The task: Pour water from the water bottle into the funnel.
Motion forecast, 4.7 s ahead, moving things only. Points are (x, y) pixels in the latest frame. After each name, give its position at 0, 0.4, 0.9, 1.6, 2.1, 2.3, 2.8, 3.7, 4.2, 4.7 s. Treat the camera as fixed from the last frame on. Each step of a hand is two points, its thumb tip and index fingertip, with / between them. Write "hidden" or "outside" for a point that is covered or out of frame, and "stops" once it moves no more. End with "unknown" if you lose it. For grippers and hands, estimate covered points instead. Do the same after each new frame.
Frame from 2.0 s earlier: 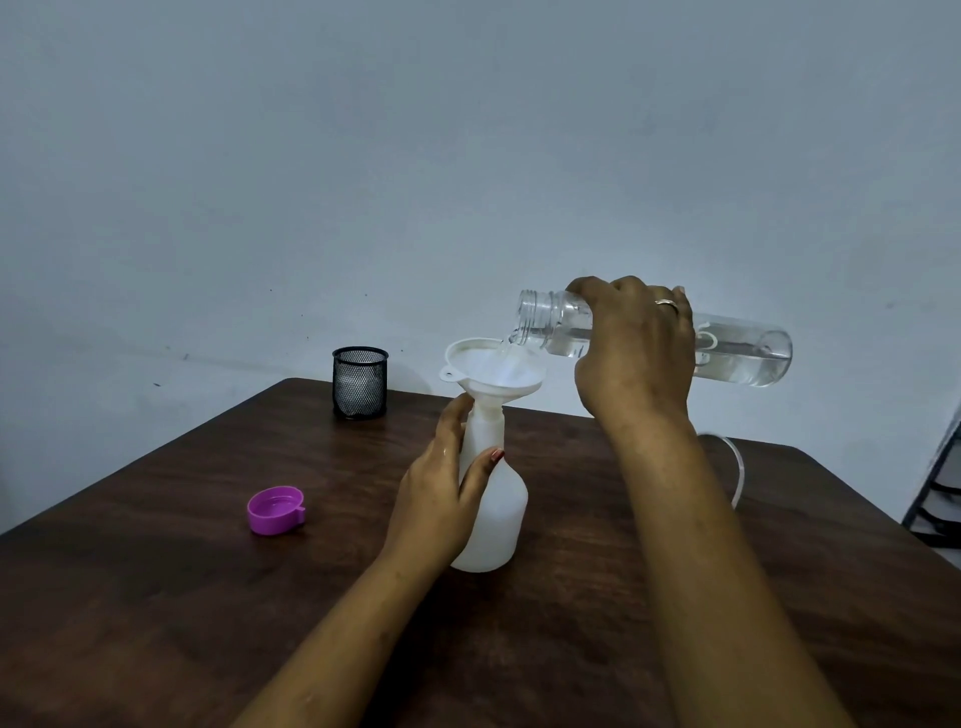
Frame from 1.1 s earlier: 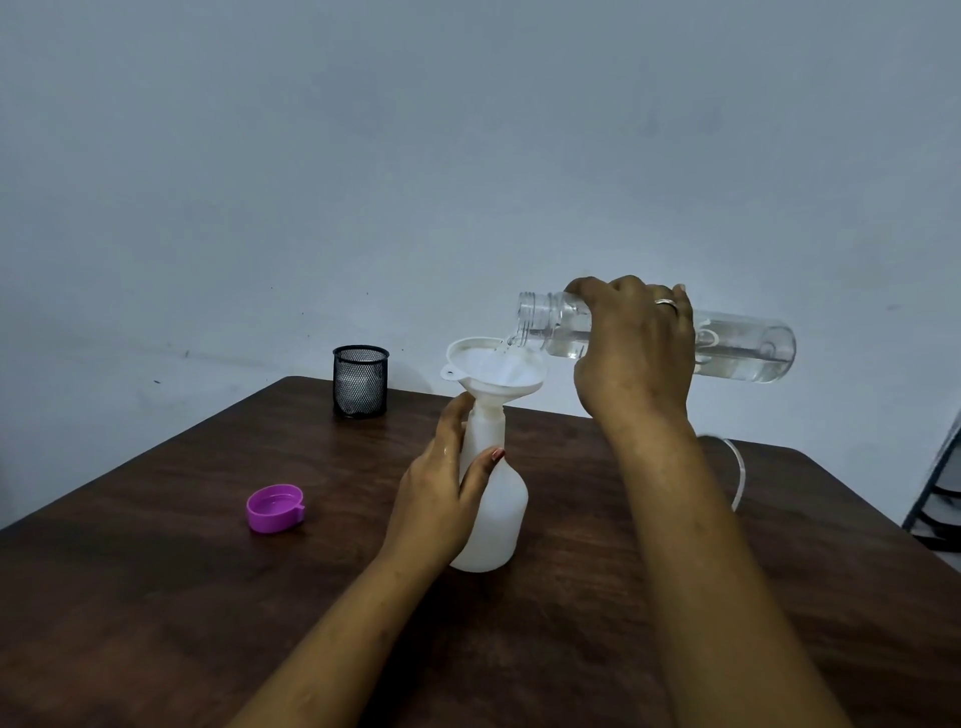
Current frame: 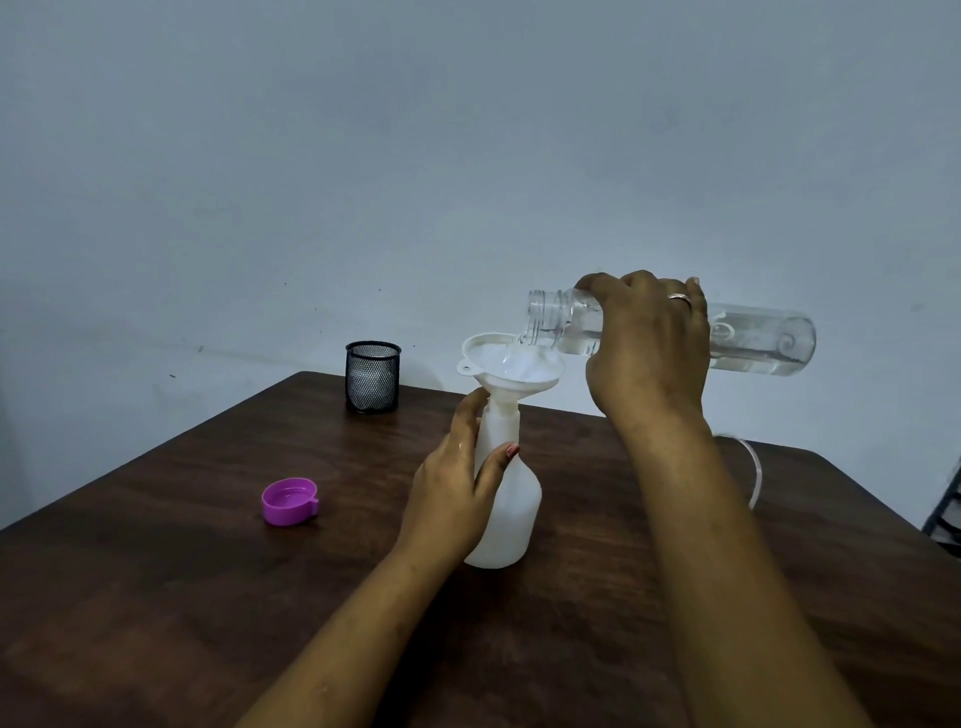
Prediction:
clear water bottle: (673, 332) (674, 329) (674, 328) (677, 325) (678, 321) (678, 316) (649, 287) (654, 271) (682, 351) (586, 437)
left hand: (514, 437)/(487, 382) (515, 436)/(488, 381) (515, 437)/(488, 382) (513, 438)/(486, 381) (511, 442)/(490, 399) (514, 445)/(486, 395) (521, 447)/(485, 392) (538, 479)/(471, 375) (532, 485)/(461, 385) (307, 527)/(323, 486)
right hand: (629, 328)/(588, 272) (629, 321)/(590, 269) (627, 322)/(586, 270) (628, 317)/(586, 270) (627, 317)/(586, 273) (624, 313)/(583, 271) (596, 317)/(551, 290) (596, 304)/(544, 268) (637, 344)/(638, 228) (537, 394)/(613, 327)

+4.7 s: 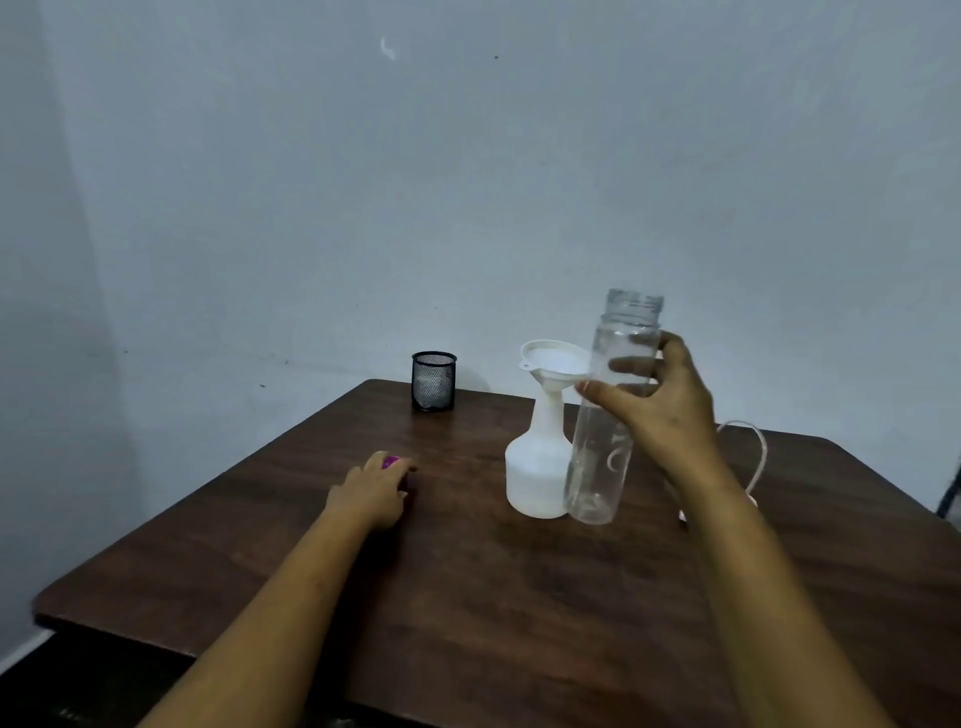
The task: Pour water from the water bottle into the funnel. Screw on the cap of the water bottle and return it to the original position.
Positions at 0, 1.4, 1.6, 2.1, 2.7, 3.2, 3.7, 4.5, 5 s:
clear water bottle: (613, 408) (620, 475) (643, 472) (680, 472) (691, 475) (696, 476) (684, 480) (694, 480) (695, 477)
purple bottle cap: (393, 467) (645, 365) (651, 366) (693, 371) (729, 375) (743, 382) (748, 386) (757, 394) (743, 384)
left hand: (403, 491)/(410, 463) (675, 378)/(616, 367) (679, 384)/(612, 369) (718, 386)/(654, 378) (750, 397)/(693, 367) (737, 408)/(728, 372) (808, 451)/(846, 427) (825, 389)/(822, 379) (731, 396)/(747, 390)
right hand: (578, 379)/(629, 334) (608, 462)/(614, 403) (619, 456)/(622, 404) (646, 440)/(666, 401) (660, 441)/(688, 397) (670, 445)/(696, 405) (649, 441)/(658, 422) (662, 444)/(691, 405) (662, 441)/(687, 399)

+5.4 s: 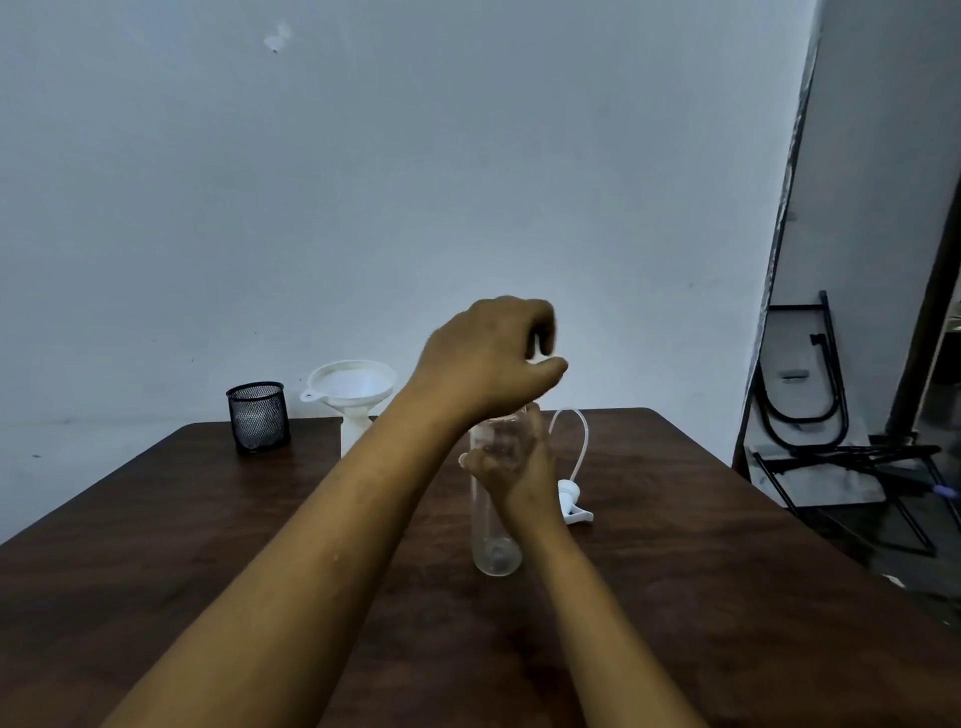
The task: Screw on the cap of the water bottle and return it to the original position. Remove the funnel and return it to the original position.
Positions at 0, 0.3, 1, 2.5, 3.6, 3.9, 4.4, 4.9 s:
clear water bottle: (495, 485) (496, 485) (498, 484) (498, 383) (482, 376) stops
purple bottle cap: (503, 383) (502, 378) (499, 382) (500, 323) (481, 321) stops
white plastic funnel: (351, 387) (351, 387) (351, 387) (351, 387) (351, 387) (351, 387) (364, 368) (380, 359)
translucent white spray bottle: (357, 438) (357, 438) (357, 438) (366, 474) (363, 465) (368, 482) (373, 503) (376, 503)
left hand: (567, 358)/(546, 351) (536, 381)/(482, 361) (538, 400)/(510, 365) (388, 490)/(367, 439) (390, 478)/(364, 434) (392, 490)/(374, 445) (404, 510)/(387, 457) (402, 513)/(380, 457)
right hand: (463, 455)/(486, 410) (460, 453)/(484, 402) (461, 453)/(492, 411) (483, 386)/(510, 362) (478, 391)/(501, 356) (491, 403)/(488, 390) (349, 402)/(371, 378) (374, 392)/(393, 387)

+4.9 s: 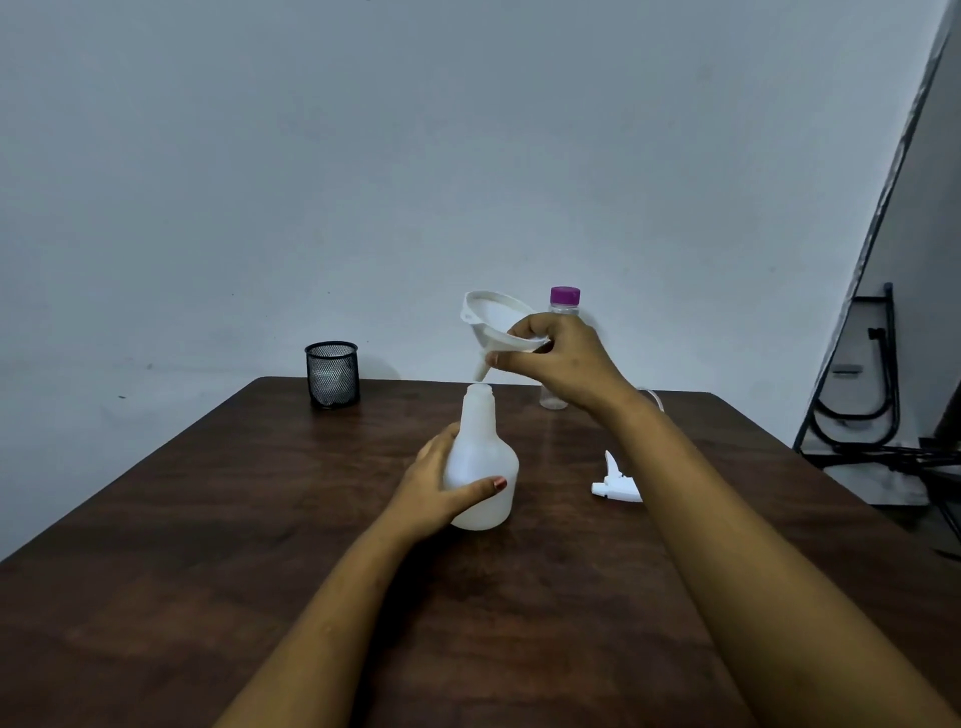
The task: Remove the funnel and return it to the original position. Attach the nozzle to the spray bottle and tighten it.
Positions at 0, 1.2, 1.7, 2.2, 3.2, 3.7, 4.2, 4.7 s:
white plastic funnel: (500, 326) (572, 345) (549, 392) (571, 378) (513, 383) (498, 397) stops
translucent white spray bottle: (482, 465) (479, 464) (472, 452) (472, 452) (471, 433) (456, 417) (457, 420) (490, 442)
left hand: (503, 477)/(472, 421) (500, 478)/(465, 421) (471, 445)/(419, 382) (530, 404)/(530, 400) (506, 449)/(463, 393) (480, 436)/(433, 381) (478, 436)/(437, 385) (508, 455)/(470, 400)
right hand: (487, 359)/(502, 354) (555, 369)/(572, 365) (536, 415)/(559, 408) (546, 393)/(563, 366) (531, 365)/(535, 343) (514, 373)/(507, 362) (538, 381)/(529, 366) (609, 433)/(635, 418)

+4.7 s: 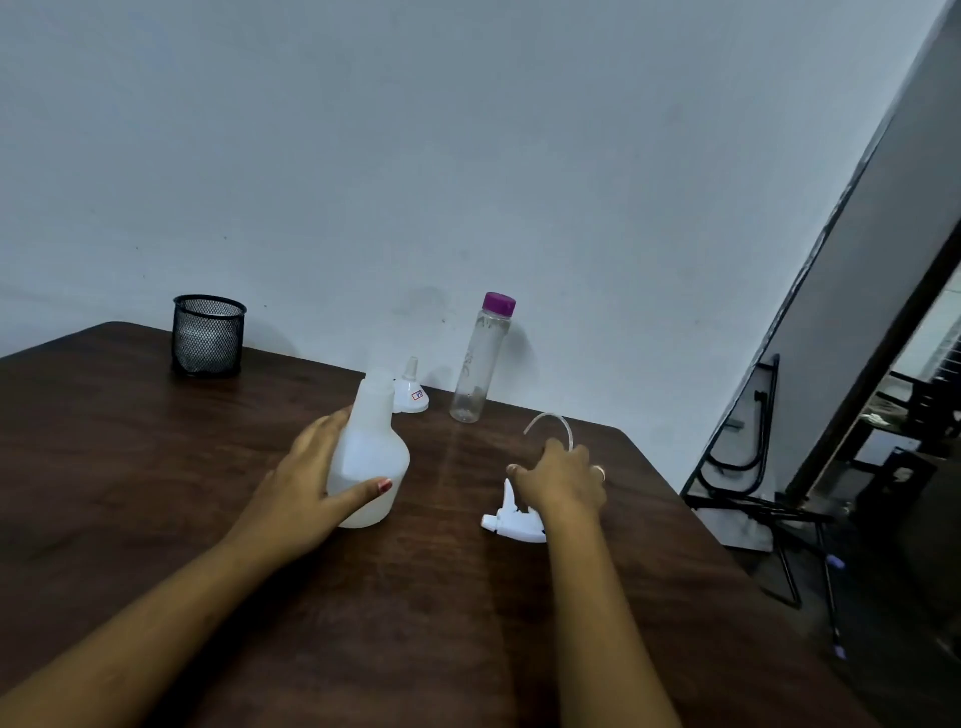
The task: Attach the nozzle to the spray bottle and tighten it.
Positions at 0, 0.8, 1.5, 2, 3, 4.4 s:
white spray nozzle with tube: (521, 522) (518, 503) (577, 417) (548, 436) (395, 305) (350, 337)
translucent white spray bottle: (369, 458) (368, 457) (344, 449) stops
left hand: (389, 477)/(361, 401) (392, 484)/(360, 398) (366, 470)/(328, 391) (363, 469)/(328, 392) (352, 396)/(344, 357) (362, 392)/(351, 364)
right hand: (513, 462)/(543, 449) (489, 471)/(517, 436) (543, 410)/(501, 336) (521, 419)/(491, 347) (414, 343)/(373, 339) (344, 364)/(395, 311)

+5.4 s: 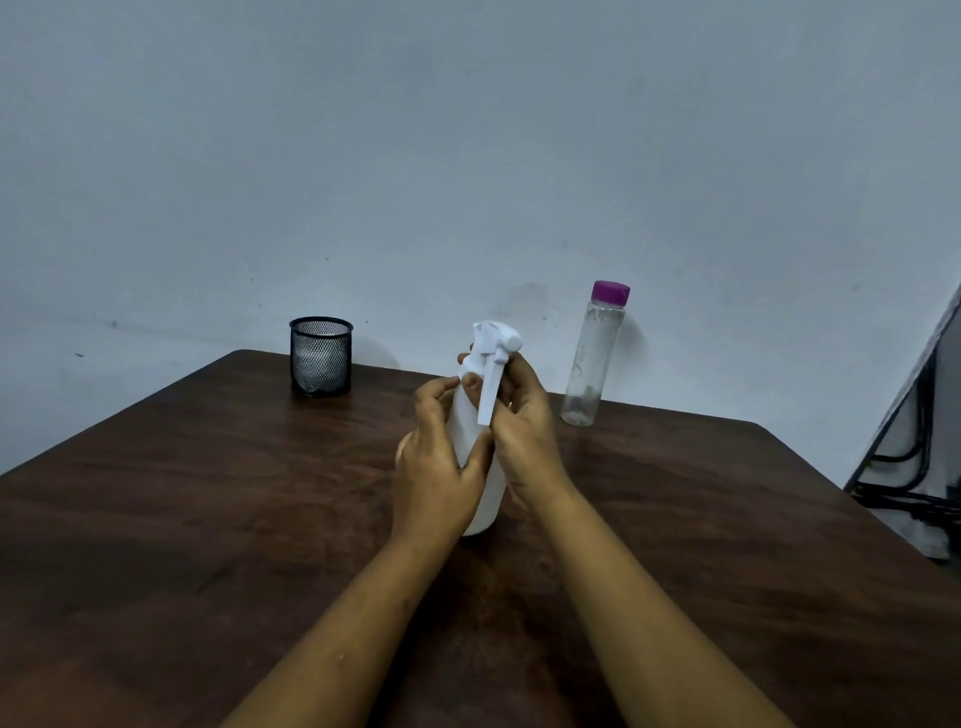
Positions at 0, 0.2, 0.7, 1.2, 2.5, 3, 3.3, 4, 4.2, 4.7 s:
right hand: (465, 379)/(470, 352) (469, 374)/(465, 352) (483, 367)/(471, 343) (474, 374)/(478, 347) (456, 384)/(491, 354) (453, 388)/(501, 337) (453, 390)/(476, 328) (468, 374)/(462, 349) (459, 372)/(477, 346) (462, 372)/(451, 367)

